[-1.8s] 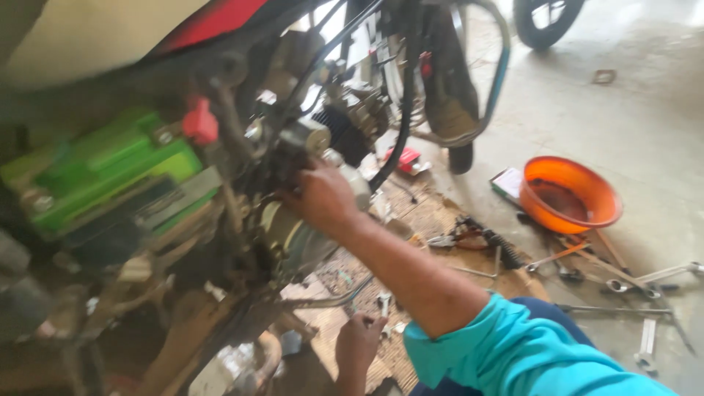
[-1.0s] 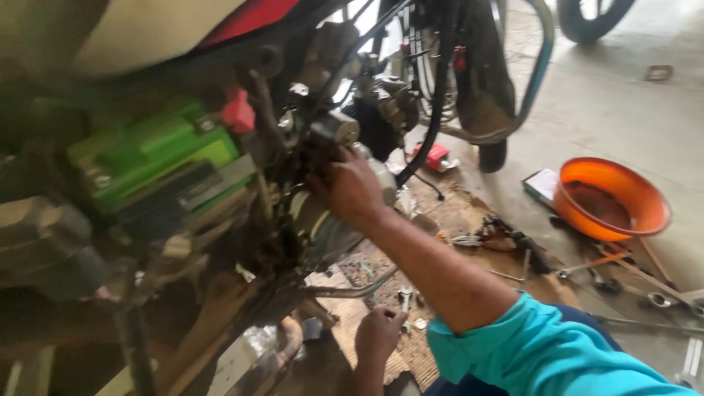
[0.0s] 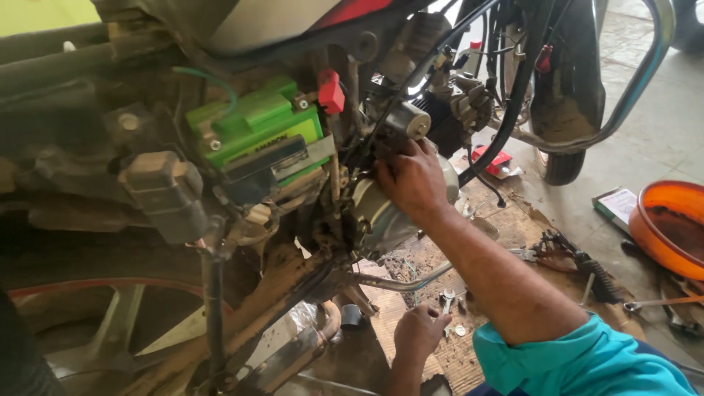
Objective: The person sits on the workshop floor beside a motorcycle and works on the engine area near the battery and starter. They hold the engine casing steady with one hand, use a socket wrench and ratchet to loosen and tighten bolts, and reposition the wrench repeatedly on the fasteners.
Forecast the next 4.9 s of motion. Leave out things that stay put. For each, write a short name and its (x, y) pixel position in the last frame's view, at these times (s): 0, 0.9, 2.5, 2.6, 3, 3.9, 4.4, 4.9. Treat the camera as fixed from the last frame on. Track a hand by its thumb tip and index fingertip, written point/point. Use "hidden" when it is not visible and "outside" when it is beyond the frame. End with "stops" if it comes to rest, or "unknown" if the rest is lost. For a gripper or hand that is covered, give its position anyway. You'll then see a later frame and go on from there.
left hand: (450, 317)/(435, 315) (451, 316)/(435, 314) (457, 335)/(438, 334) (458, 338)/(438, 339) (442, 380)/(425, 374) outside outside/(427, 373) (464, 385)/(438, 359)

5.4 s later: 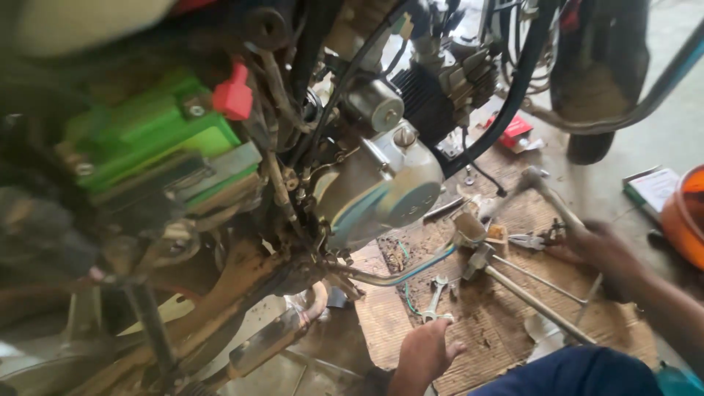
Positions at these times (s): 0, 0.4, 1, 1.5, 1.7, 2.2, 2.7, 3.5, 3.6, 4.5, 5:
chrome ratchet wrench with socket extension and black grip: (539, 185) (523, 247) outside (495, 282) (445, 275) (440, 243) (426, 251) (417, 261) (418, 260) (425, 250) (417, 248)
left hand: (464, 348)/(447, 323) outside/(496, 328) outside (397, 365)/(384, 296) (385, 276)/(400, 239) (400, 242)/(406, 219) (408, 227)/(413, 218) (421, 223)/(412, 218) (422, 222)/(413, 217) (422, 213)/(407, 216) (411, 210)/(398, 214)

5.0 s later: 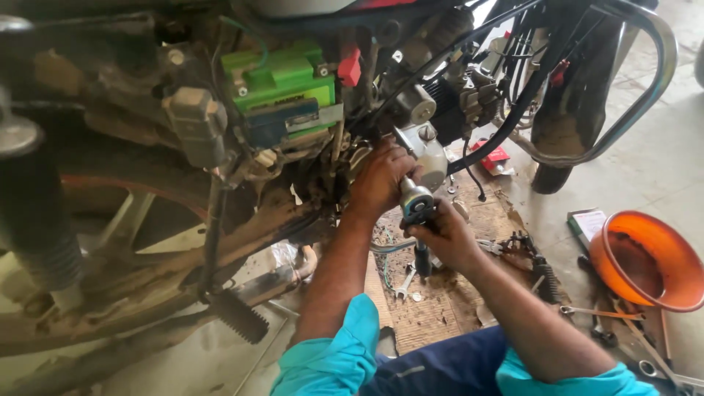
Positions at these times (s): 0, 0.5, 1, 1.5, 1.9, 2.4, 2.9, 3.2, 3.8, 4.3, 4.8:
right hand: (412, 232)/(413, 211) (417, 225)/(420, 187) (414, 227)/(419, 170) (401, 231)/(405, 212) (404, 223)/(410, 213) (404, 223)/(412, 204) (399, 217)/(410, 200) (404, 215)/(411, 200) (416, 215)/(422, 193) (402, 219)/(412, 204) (397, 215)/(405, 199)

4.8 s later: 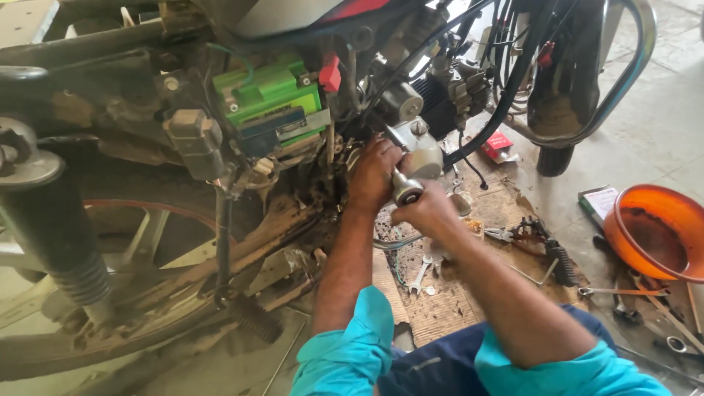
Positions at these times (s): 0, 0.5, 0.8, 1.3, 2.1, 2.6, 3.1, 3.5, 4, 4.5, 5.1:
chrome ratchet wrench with socket extension and black grip: (407, 191) (413, 191) (410, 192) (415, 190) (412, 199) (416, 199) (417, 200) (418, 200) (416, 204) (409, 205) (412, 209)
left hand: (410, 159)/(400, 163) (414, 166)/(403, 162) (412, 161)/(403, 162) (411, 161)/(404, 161) (420, 166)/(412, 160) (421, 169)/(415, 165) stops
right hand: (396, 214)/(403, 197) (394, 214)/(403, 192) (399, 214)/(414, 189) (393, 214)/(402, 196) (396, 214)/(405, 199) (394, 214)/(400, 202) (397, 220)/(406, 201) (394, 220)/(404, 202) (390, 221)/(393, 210) (388, 222)/(392, 206) (389, 225)/(393, 212)

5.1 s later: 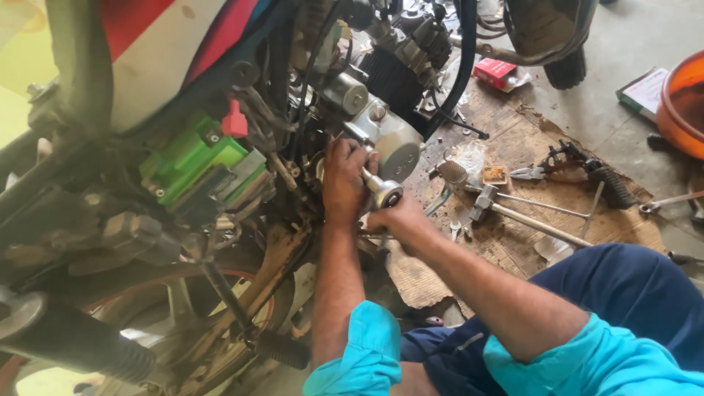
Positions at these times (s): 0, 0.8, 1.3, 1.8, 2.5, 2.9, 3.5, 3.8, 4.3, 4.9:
left hand: (377, 156)/(369, 155) (374, 157)/(366, 160) (372, 156)/(365, 158) (372, 158)/(365, 159) (373, 157)/(364, 158) (371, 157)/(364, 159) (371, 158)/(362, 160) (368, 157)/(359, 159) (369, 157)/(359, 161) (382, 167)/(366, 169)
right hand: (370, 221)/(372, 204) (372, 220)/(376, 198) (367, 220)/(373, 199) (359, 227)/(362, 219) (357, 225)/(362, 219) (359, 230)/(363, 219) (356, 230)/(362, 225) (371, 222)/(376, 202) (366, 227)/(370, 219) (357, 228)/(358, 215)

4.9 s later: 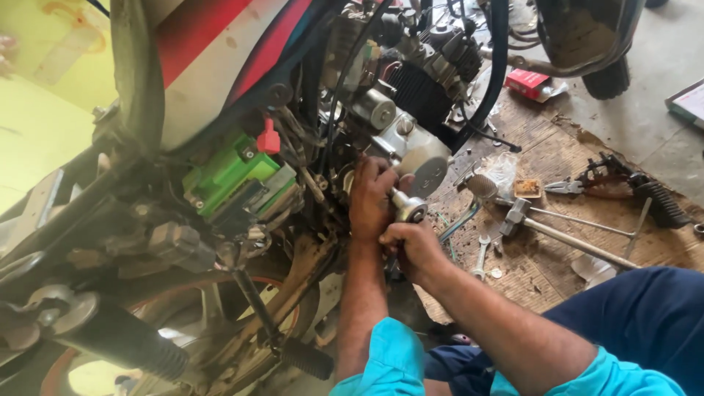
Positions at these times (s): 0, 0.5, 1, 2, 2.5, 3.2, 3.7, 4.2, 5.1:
left hand: (413, 179)/(397, 180) (407, 174)/(397, 177) (405, 172)/(398, 174) (402, 171)/(396, 169) stops
right hand: (386, 237)/(388, 224) (392, 239)/(395, 220) (415, 224)/(423, 198) (390, 230)/(391, 223) (394, 234)/(394, 228) (400, 234)/(404, 217) (403, 236)/(405, 219) (397, 240)/(397, 226) (400, 236)/(403, 217)

